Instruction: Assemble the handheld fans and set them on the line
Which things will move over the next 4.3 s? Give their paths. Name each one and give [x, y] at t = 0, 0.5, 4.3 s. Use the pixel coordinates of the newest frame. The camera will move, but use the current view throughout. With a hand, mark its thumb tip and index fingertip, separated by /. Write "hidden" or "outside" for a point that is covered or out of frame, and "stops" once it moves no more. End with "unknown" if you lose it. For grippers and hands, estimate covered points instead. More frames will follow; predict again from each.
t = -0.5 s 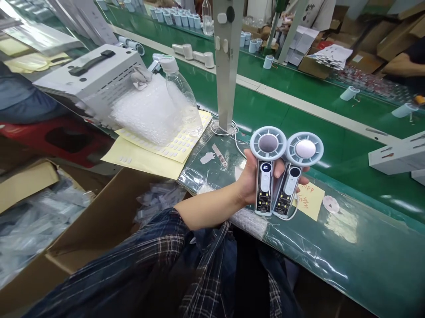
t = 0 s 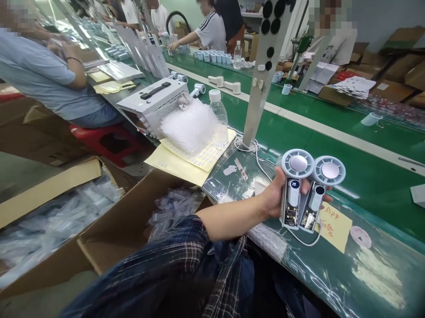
light blue handheld fan: [294, 184] [233, 172] hidden
light blue handheld fan: [320, 190] [254, 171] hidden
white charging cable: [307, 244] [291, 227] [291, 227]
pale wiping cloth: hidden [268, 191] [276, 255]
left hand: [275, 171]/[301, 193] [214, 163]/[243, 184] unknown

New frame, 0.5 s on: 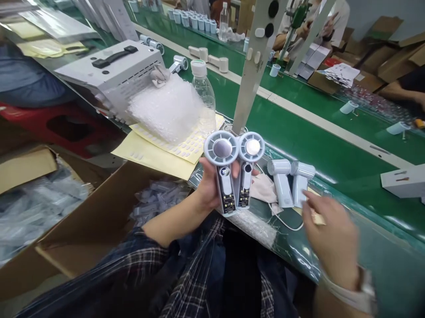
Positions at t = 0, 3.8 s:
pale wiping cloth: [264, 188] [273, 256]

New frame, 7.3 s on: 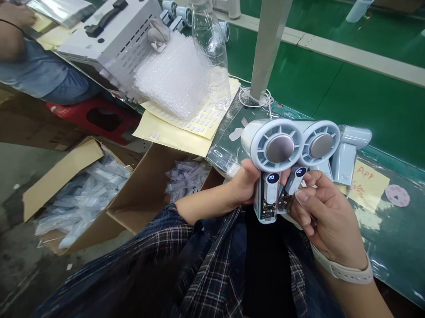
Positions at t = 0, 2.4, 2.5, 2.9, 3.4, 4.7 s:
light blue handheld fan: [271, 166] hidden hidden hidden [259, 166] [354, 128]
light blue handheld fan: [307, 162] hidden hidden hidden [291, 159] [397, 130]
white charging cable: [271, 110] [271, 110] [271, 110] [271, 110] [271, 110] [310, 206]
pale wiping cloth: [292, 221] hidden [289, 226] [287, 226] [282, 213] [254, 140]
right hand: [292, 185]/[307, 187] [291, 205]/[309, 235] [290, 210]/[301, 219] [293, 199]/[298, 192] [284, 186]/[296, 183] [340, 194]/[341, 195]

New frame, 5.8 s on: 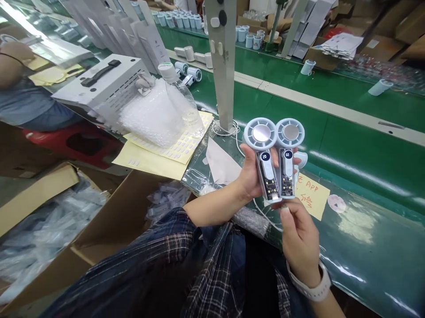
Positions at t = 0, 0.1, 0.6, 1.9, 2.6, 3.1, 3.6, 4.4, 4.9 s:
light blue handheld fan: [264, 157] [265, 161] [268, 168] [276, 176] [280, 178] [283, 179] [277, 181] stops
light blue handheld fan: [288, 155] [292, 159] [297, 163] [307, 177] [383, 230] [336, 206] [320, 205] [316, 209] [315, 210]
white charging cable: [264, 216] [262, 214] [269, 227] [267, 234] [247, 155] stops
left hand: [244, 145]/[274, 168] [244, 148]/[276, 172] [244, 161]/[277, 181] [255, 163]/[279, 186] unknown
right hand: [282, 209]/[277, 217] [286, 205]/[279, 216] [286, 206]/[279, 213] [290, 218]/[278, 223] [316, 228]/[318, 208] [315, 215]/[315, 204] [301, 217]/[302, 202] [304, 220]/[300, 208] [303, 218]/[298, 206]

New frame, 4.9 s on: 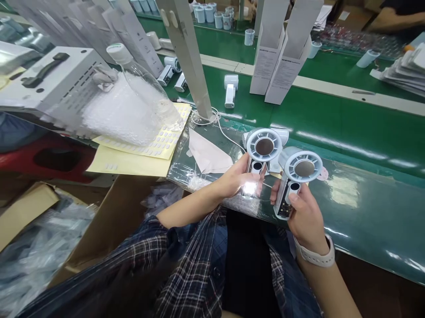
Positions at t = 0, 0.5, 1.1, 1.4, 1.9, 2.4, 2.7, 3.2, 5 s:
light blue handheld fan: [260, 159] [259, 158] [273, 168] [277, 171] [291, 162] [301, 170] [312, 180] [303, 180] [312, 156]
light blue handheld fan: [297, 179] [293, 180] [312, 181] [318, 182] [325, 180] [348, 193] [354, 200] [335, 197] [358, 185]
left hand: [268, 177]/[263, 162] [270, 171]/[264, 163] [268, 170]/[269, 169] [273, 183]/[270, 164] [283, 184]/[273, 160] [292, 169]/[299, 178] [296, 188]/[291, 166] [296, 188]/[279, 171] [286, 175]/[305, 135]
right hand: [287, 189]/[282, 179] [286, 188]/[281, 176] [301, 190]/[293, 182] [327, 186]/[299, 181] [329, 182]/[307, 175] [358, 186]/[322, 189] [364, 198]/[342, 186] [333, 188]/[317, 181] [336, 185]/[374, 155]

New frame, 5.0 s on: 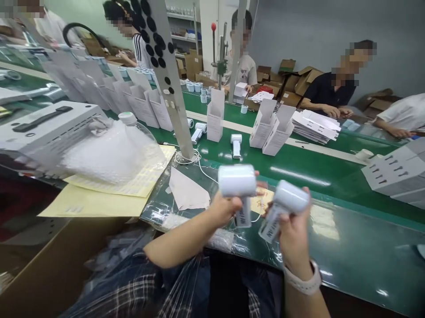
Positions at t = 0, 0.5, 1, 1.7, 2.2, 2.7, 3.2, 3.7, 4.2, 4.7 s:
light blue handheld fan: [238, 190] [329, 206] [315, 205] stops
light blue handheld fan: [284, 208] [345, 208] [334, 205] [334, 205] hidden hidden hidden hidden hidden hidden
light blue handheld fan: hidden [231, 188] [209, 161] [206, 163] [194, 165] [188, 164] [185, 159] [206, 169] [212, 173] [205, 165]
light blue handheld fan: [236, 146] [236, 146] [225, 150] [188, 162] [122, 149] [127, 150] [137, 148] [160, 148] [167, 152] [169, 150]
white charging cable: [207, 175] [207, 175] [207, 175] [234, 229] [199, 215] [201, 215] [210, 215] stops
left hand: [236, 203]/[255, 175] [232, 182]/[226, 171] [207, 146]/[219, 157] [195, 150]/[228, 164] [187, 167]/[219, 175] [180, 161]/[214, 174] [183, 160]/[213, 169] [211, 180]/[233, 180] [220, 185]/[232, 181] [209, 167]/[224, 172]
right hand: [280, 211]/[305, 187] [324, 205]/[344, 197] unknown

